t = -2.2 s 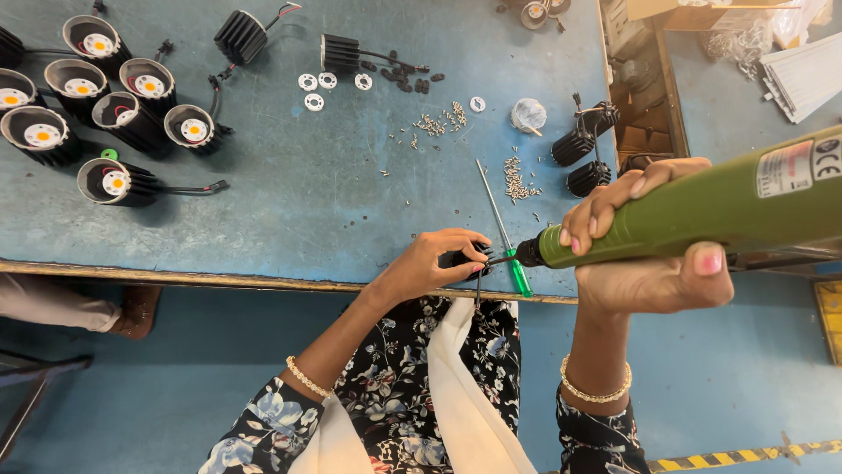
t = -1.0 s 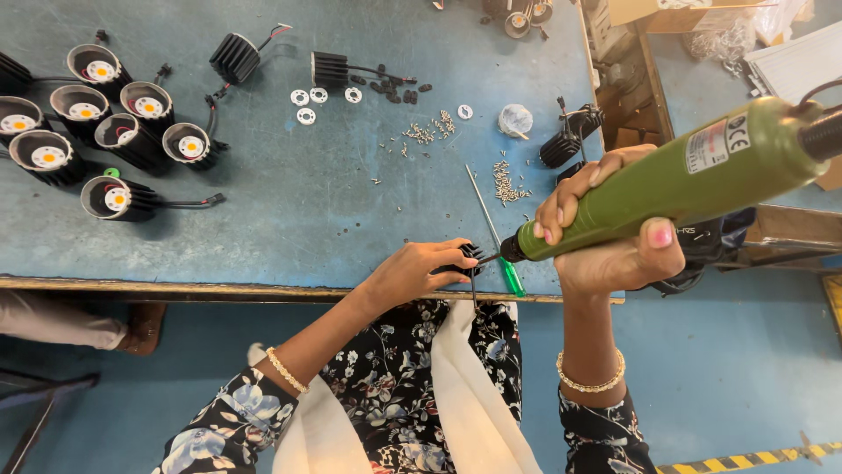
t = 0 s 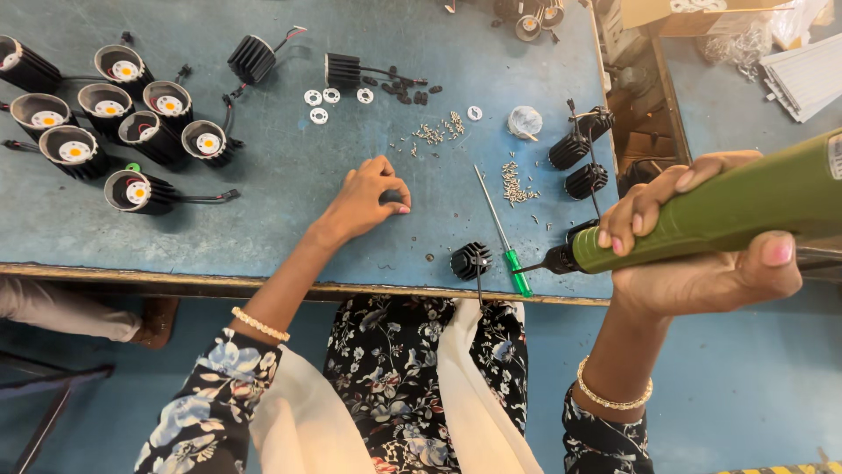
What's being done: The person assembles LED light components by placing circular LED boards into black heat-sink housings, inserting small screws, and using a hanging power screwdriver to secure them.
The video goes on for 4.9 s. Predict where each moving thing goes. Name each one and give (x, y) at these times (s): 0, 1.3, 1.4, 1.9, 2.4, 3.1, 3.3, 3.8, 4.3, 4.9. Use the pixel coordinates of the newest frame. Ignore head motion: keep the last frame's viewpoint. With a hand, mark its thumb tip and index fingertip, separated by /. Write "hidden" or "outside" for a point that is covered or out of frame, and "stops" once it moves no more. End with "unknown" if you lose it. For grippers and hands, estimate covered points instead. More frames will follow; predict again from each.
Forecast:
green hanging power screwdriver: (710, 215) (721, 238) (721, 238) (719, 228) (711, 234) (712, 234) (716, 233) (725, 228) (724, 155) (749, 172)
small silver screw: (408, 208) (471, 266) (471, 266) (480, 260) (472, 255) (471, 254) (473, 254) (468, 256) hidden hidden
left hand: (407, 215)/(405, 206) (466, 266)/(465, 267) (467, 266)/(465, 267) (473, 257)/(469, 259) (465, 252)/(465, 262) (463, 252)/(467, 263) (462, 251)/(466, 263) (458, 252)/(462, 261) (443, 253)/(441, 251) (458, 253)/(462, 223)
right hand: (789, 251)/(687, 204) outside/(698, 226) outside/(698, 227) (824, 284)/(691, 213) (839, 300)/(696, 218) (836, 301)/(699, 218) (829, 303)/(697, 217) (816, 284)/(695, 203) (709, 220)/(639, 167) (747, 220)/(663, 155)

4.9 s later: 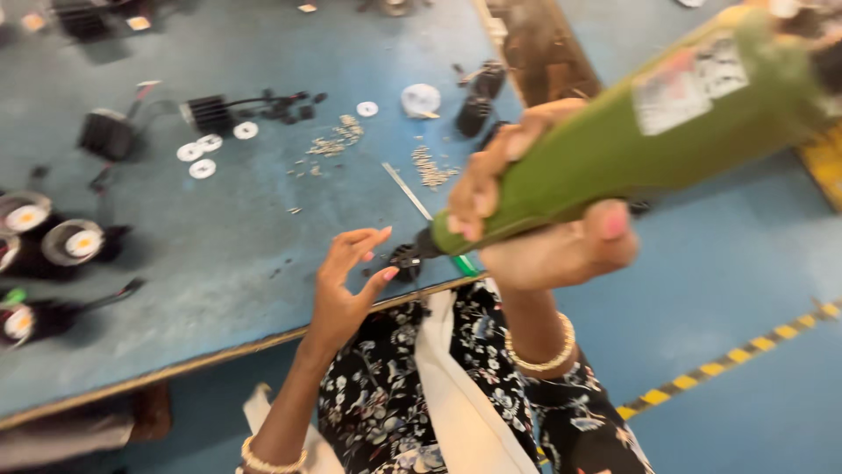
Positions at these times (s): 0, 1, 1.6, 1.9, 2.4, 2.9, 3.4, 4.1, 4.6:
green hanging power screwdriver: (618, 147) (602, 188) (596, 183) (587, 183) (578, 211) (563, 197) (513, 166) (483, 171) (469, 156)
left hand: (391, 270)/(386, 237) (406, 270)/(412, 254) (401, 270)/(412, 258) (402, 269)/(413, 260) (420, 286)/(416, 235) (420, 288)/(418, 239) stops
right hand: (625, 211)/(532, 141) (683, 231)/(573, 178) (674, 223)/(568, 170) (652, 224)/(556, 178) (605, 266)/(536, 187) (561, 250)/(502, 190) (513, 218)/(461, 172) (482, 232)/(433, 184) (481, 217)/(428, 174)

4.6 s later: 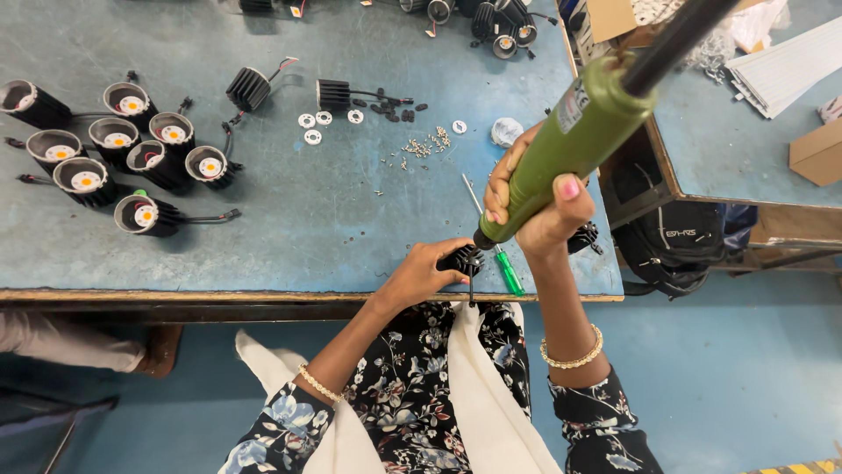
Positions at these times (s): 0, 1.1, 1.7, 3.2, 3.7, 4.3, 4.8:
green hanging power screwdriver: (563, 147) (629, 166) (625, 165) (682, 12) stops
black heat-sink housing with LED board: (462, 259) (460, 261) (459, 260) (123, 226) outside outside outside
left hand: (466, 282)/(471, 242) (468, 283)/(473, 243) (467, 282)/(473, 243) (61, 219)/(101, 210) outside outside outside
right hand: (575, 177)/(527, 156) (653, 190)/(584, 175) (651, 194)/(583, 176) (578, 238)/(578, 220) (419, 243)/(427, 226) (418, 240)/(424, 231) (427, 238)/(428, 236)

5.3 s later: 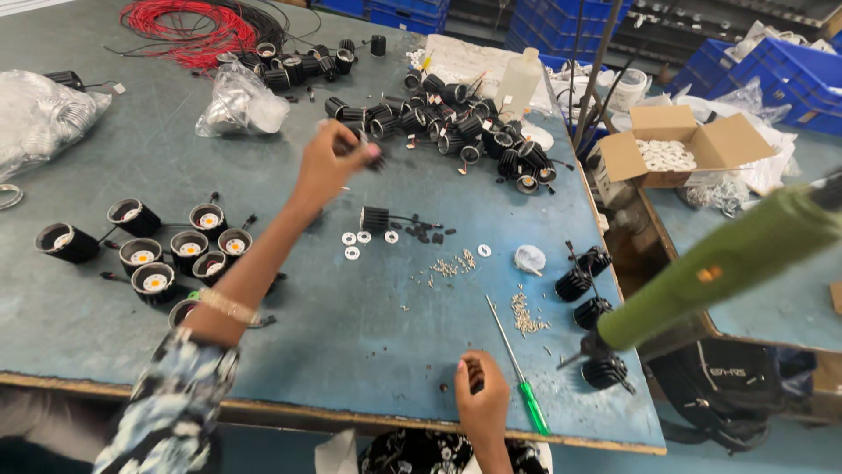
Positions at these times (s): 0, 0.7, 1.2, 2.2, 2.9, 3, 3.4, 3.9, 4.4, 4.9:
black heat-sink housing with loose LED: (355, 149) (481, 442) (477, 435) (477, 452) (459, 400) (463, 398) (481, 395) (464, 376) (462, 367) (461, 366)
left hand: (372, 154)/(354, 151) outside/(505, 424) outside/(495, 427) outside/(472, 431) (490, 424)/(462, 383) (492, 418)/(466, 378) (505, 425)/(493, 381) (480, 392)/(476, 363) (476, 376)/(478, 363) (481, 375)/(480, 364)
right hand: (462, 363)/(465, 358) (475, 445)/(470, 424) (496, 457)/(482, 427) (507, 440)/(508, 459) (504, 423)/(493, 413) (497, 431)/(489, 420) (488, 440)/(485, 431) (468, 416)/(470, 420) (470, 404)/(464, 420) (475, 403)/(460, 410)

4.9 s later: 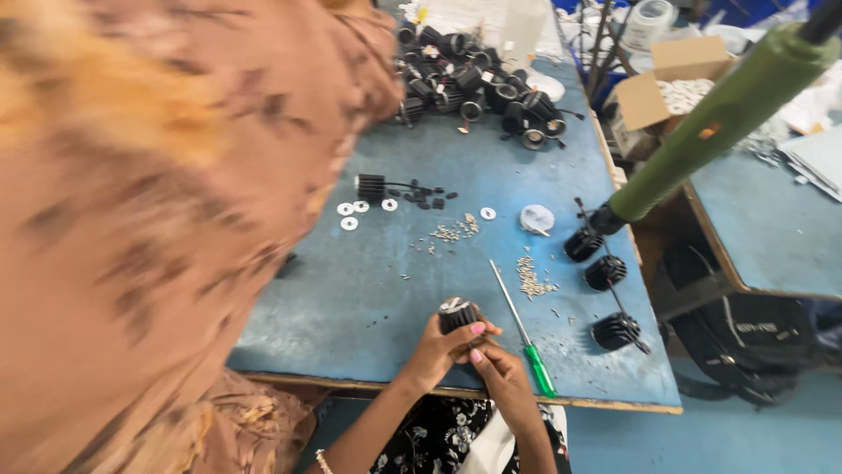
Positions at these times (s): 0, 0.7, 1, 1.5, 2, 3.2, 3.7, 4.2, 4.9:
black heat-sink housing with loose LED: (458, 317) (456, 308) (458, 304) (457, 301) (456, 299) (467, 312) (466, 302) (456, 289) (464, 284)
left hand: (476, 324)/(476, 314) (470, 331)/(464, 315) (465, 331)/(461, 318) (466, 330)/(460, 321) (466, 330)/(460, 327) (481, 325)/(473, 308) (477, 326)/(470, 312) (467, 316)/(464, 313) (479, 309)/(471, 302)
right hand: (474, 352)/(461, 359) (474, 325)/(462, 323) (466, 308)/(456, 308) (470, 307)/(459, 306) (474, 306)/(463, 305) (490, 344)/(477, 342) (470, 311)/(461, 310) (461, 290)/(453, 287) (458, 286)/(449, 279)

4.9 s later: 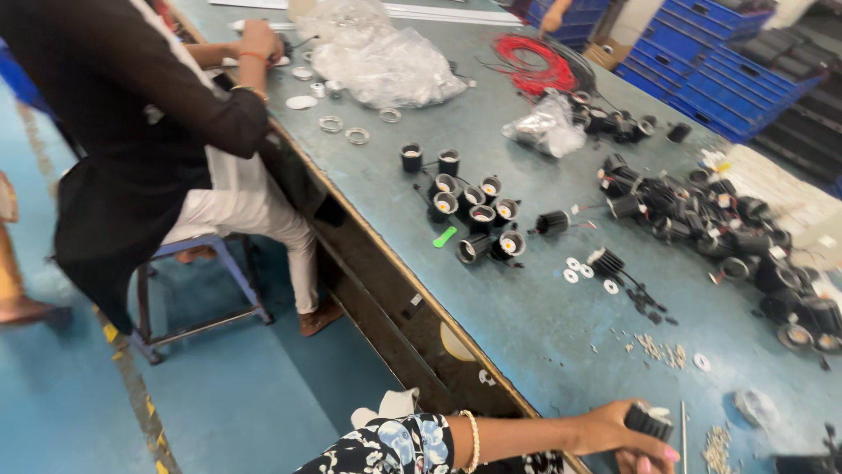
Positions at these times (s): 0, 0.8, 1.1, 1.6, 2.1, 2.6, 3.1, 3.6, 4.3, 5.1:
black heat-sink housing with loose LED: (647, 423) (652, 463) (635, 422) (637, 434) (643, 426) (647, 430) (633, 430) (651, 467) (657, 473) (629, 389)
left hand: (665, 455)/(654, 443) outside (662, 453)/(657, 431) (665, 462)/(657, 445) (675, 456)/(668, 439) (672, 452)/(669, 430) (659, 461)/(658, 434) outside/(669, 470) outside (656, 415)/(652, 395)
right hand: (629, 420)/(623, 406) (630, 456)/(623, 446) (629, 458)/(615, 452) (634, 473)/(613, 470) (637, 469)/(614, 464) (628, 463)/(624, 451) (623, 464)/(621, 454) outside outside (652, 452)/(634, 446)

